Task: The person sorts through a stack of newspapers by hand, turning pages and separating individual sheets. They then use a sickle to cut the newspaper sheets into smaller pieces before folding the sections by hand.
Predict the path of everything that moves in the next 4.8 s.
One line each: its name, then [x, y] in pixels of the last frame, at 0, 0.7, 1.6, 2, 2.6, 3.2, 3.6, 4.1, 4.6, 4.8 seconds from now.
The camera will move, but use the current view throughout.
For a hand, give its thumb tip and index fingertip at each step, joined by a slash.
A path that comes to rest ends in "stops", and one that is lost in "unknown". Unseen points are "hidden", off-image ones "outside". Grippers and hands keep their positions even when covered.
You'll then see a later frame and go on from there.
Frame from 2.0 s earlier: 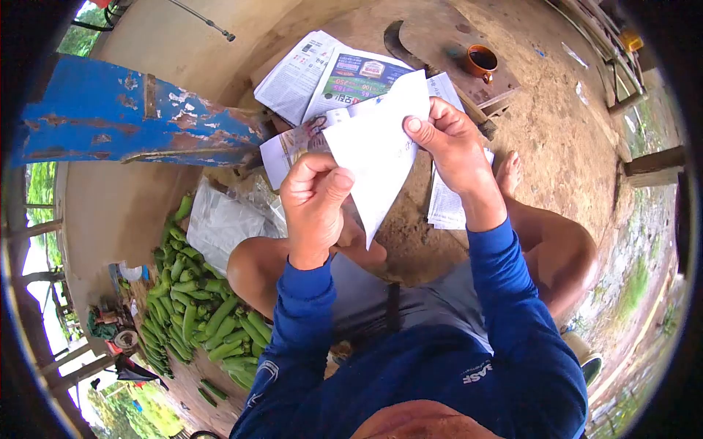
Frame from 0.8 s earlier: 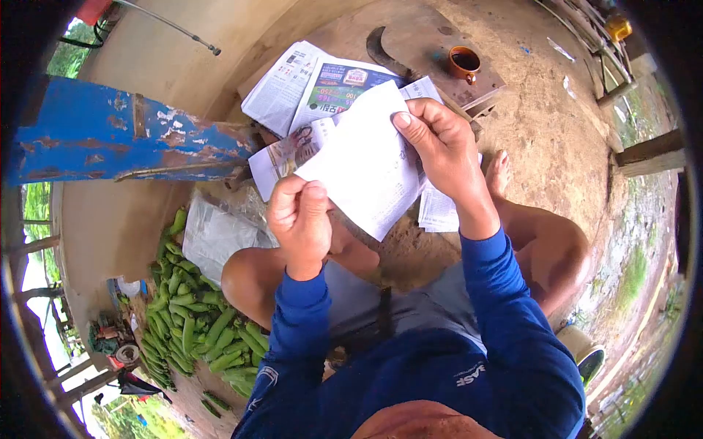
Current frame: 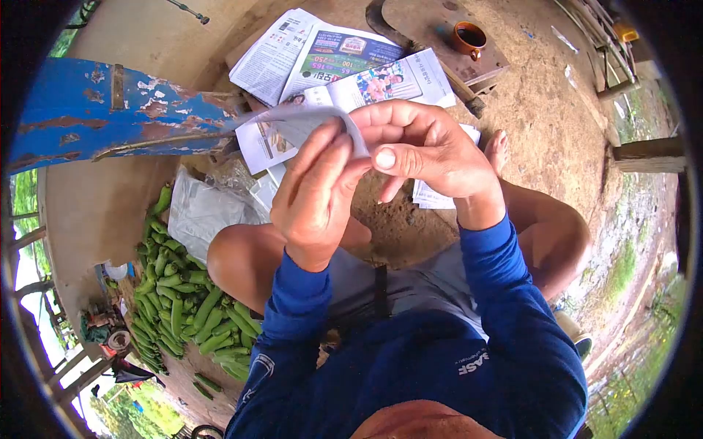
folded newspaper sheets: [308, 123] [350, 145] [354, 136] [363, 151] [378, 162] [372, 164] [374, 158] [373, 163] [378, 168] [382, 174]
left hand: [358, 157]/[342, 135] [341, 159]/[340, 148] [352, 156]/[325, 123] [360, 166]/[334, 127] [357, 168]/[337, 129] [360, 172]/[338, 135] [363, 172]/[340, 134] [355, 167]/[338, 135] [357, 163]/[345, 136] [356, 163]/[348, 138]
right hand: [377, 147]/[348, 122] [363, 174]/[355, 126] [368, 134]/[351, 122] [365, 133]/[356, 117] [367, 139]/[359, 119] [364, 147]/[360, 126] [365, 152]/[363, 126] [365, 148]/[360, 126] [369, 143]/[362, 126] [372, 138]/[362, 130]

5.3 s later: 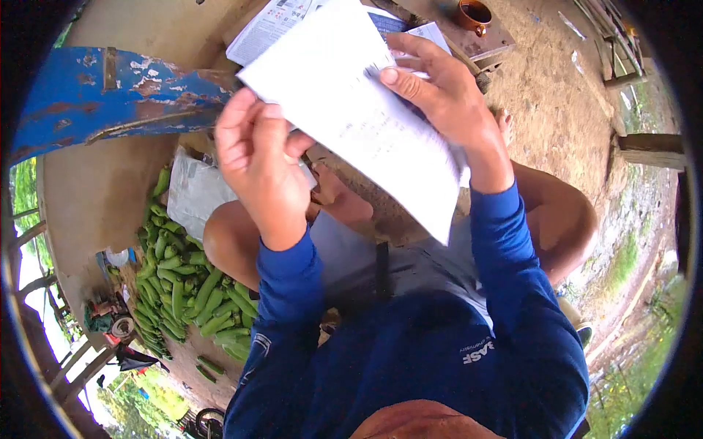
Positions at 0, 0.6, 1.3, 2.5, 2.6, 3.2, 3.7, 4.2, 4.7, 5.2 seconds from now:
folded newspaper sheets: [351, 110] [367, 88] [374, 87] [308, 96] [305, 90] [336, 111] [340, 109] [348, 115] [328, 68] [314, 44]
left hand: [271, 109]/[253, 91] [359, 131]/[365, 119] [323, 109]/[333, 110] [326, 117]/[327, 117] [328, 114]/[329, 112] [342, 122]/[330, 105] [346, 125]/[328, 100] [346, 126]/[331, 107] [344, 117]/[330, 101] [335, 122]/[330, 108]
right hand: [386, 78]/[387, 51] [399, 54]/[398, 66] [433, 41]/[416, 42] [350, 124]/[345, 106] [349, 131]/[342, 113] [351, 140]/[341, 113] [357, 127]/[345, 118] [362, 120]/[359, 124] [365, 137]/[363, 129] [352, 115]/[357, 108]

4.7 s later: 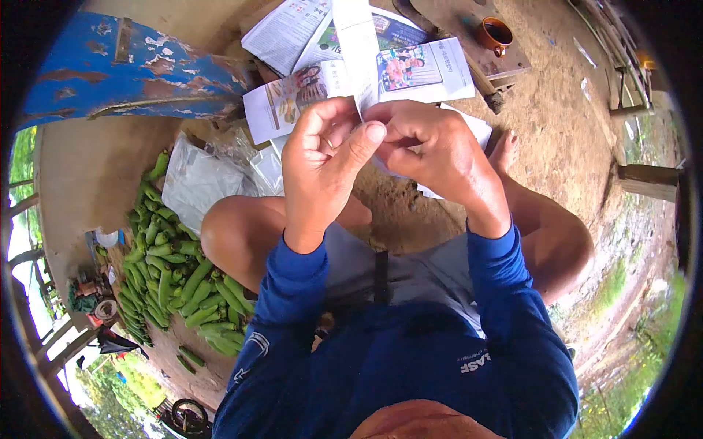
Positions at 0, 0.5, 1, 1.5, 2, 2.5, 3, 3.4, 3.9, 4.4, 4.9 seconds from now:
folded newspaper sheets: [360, 71] [351, 44] [395, 84] [392, 93] [394, 90] [390, 93] [377, 117] [363, 100] [360, 85] [361, 70] [359, 68]
left hand: [372, 125]/[357, 105] [361, 128]/[357, 113] [394, 145]/[380, 120] [390, 149]/[367, 118] [381, 141]/[358, 113] [349, 115]/[366, 102] [355, 110]/[356, 110] [377, 122]/[361, 130] [298, 100]/[301, 97] [268, 108]/[267, 72] [237, 108]/[231, 84]
right hand: [389, 148]/[388, 139] [381, 124]/[384, 117] [399, 125]/[389, 112] [402, 117]/[384, 130] [404, 109]/[390, 125] [453, 66]/[439, 71] [402, 89]/[411, 58] [376, 112]/[384, 80] [448, 71]/[436, 64] [462, 62]/[430, 60] [479, 55]/[467, 49]

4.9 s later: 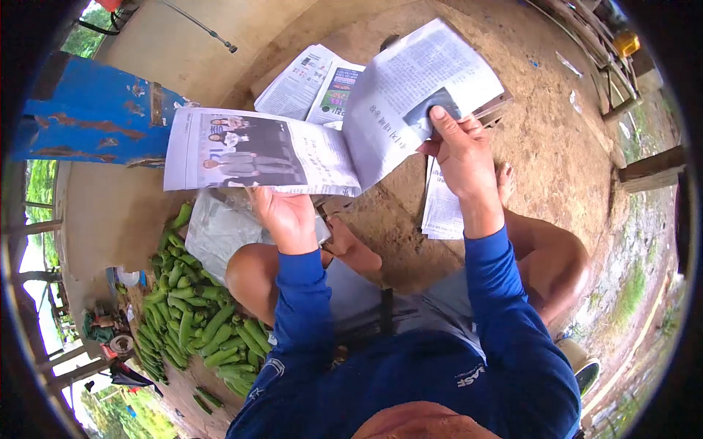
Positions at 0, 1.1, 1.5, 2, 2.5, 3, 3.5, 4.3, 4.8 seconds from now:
folded newspaper sheets: [346, 137] [422, 126] [411, 118] [330, 140] [320, 145] [352, 199] [349, 190] [290, 154] [266, 164]
sickle: [390, 42] [390, 42] [390, 42] [390, 42] [390, 42] [390, 42] [390, 42] [390, 42] [411, 66]
left hand: [256, 172]/[250, 151] [348, 155]/[343, 152] [329, 166]/[325, 153] [360, 162]/[362, 144] [328, 178]/[329, 162] [311, 171]/[318, 158] [305, 171]/[318, 162] [237, 149]/[243, 132] [212, 153]/[217, 135]
right hand: [439, 109]/[430, 105] [509, 90]/[504, 83] [499, 70]/[493, 62] [274, 94]/[288, 65] [369, 110]/[366, 95] [374, 133]/[368, 125] [367, 141]/[360, 136] [447, 110]/[451, 83] [518, 106]/[507, 72]

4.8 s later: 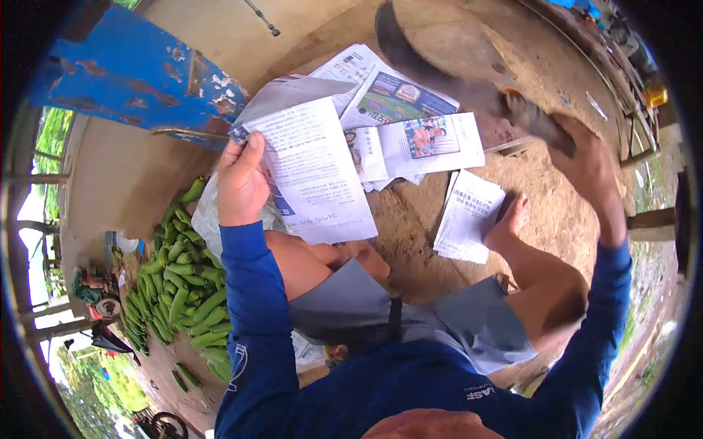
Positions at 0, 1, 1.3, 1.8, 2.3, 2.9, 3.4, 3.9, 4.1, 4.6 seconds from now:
folded newspaper sheets: [308, 159] [321, 105] [296, 81] [305, 109] [325, 122] [353, 139] [353, 151] [343, 150] [351, 152] [371, 144]
sickle: [472, 92] [464, 158] [473, 156] [452, 211] [463, 180] [439, 153] [439, 155] [472, 111] [468, 99] [465, 96]
left hand: [252, 136]/[260, 118] [258, 135]/[282, 120] [299, 180]/[362, 144] [267, 147]/[280, 128] [297, 144]/[299, 136] [325, 151]/[326, 148] [319, 155]/[317, 154] [329, 150]/[325, 145] [339, 154]/[337, 145] [364, 151]/[358, 138]
right hand: [556, 149]/[553, 115] [627, 205]/[620, 138] [619, 214]/[620, 145] [568, 269]/[583, 215] [546, 220]/[546, 180] [510, 189]/[504, 155] [508, 190]/[505, 161] [482, 139]/[491, 123] [470, 121]/[481, 110] [406, 154]/[418, 137]

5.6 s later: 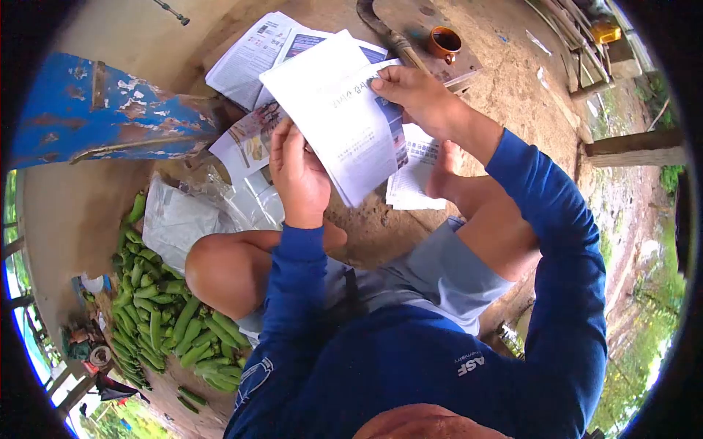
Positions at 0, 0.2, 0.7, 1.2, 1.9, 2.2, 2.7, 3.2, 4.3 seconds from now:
folded newspaper sheets: [338, 113] [332, 109] [334, 122] [330, 125] [299, 135] [312, 127] [328, 114] [304, 147] [301, 129]
newspaper piece with group photo: hidden hidden hidden hidden [351, 115] [374, 98] [408, 73] [414, 99] [422, 129]
left hand: [294, 126]/[302, 113] [295, 126]/[304, 117] [314, 129]/[285, 123] [351, 143]/[324, 119] [270, 145]/[241, 135] [267, 140]/[244, 130] [278, 137]/[270, 129] [286, 127]/[277, 117] [223, 144]/[225, 132]
right hand: [371, 83]/[368, 90] [370, 78]/[366, 85] [356, 95]/[358, 95] [329, 135]/[329, 114] [366, 74]/[368, 61] [386, 62]/[387, 47] [424, 44]/[424, 35] [407, 70]/[387, 53] [392, 71]/[395, 71]

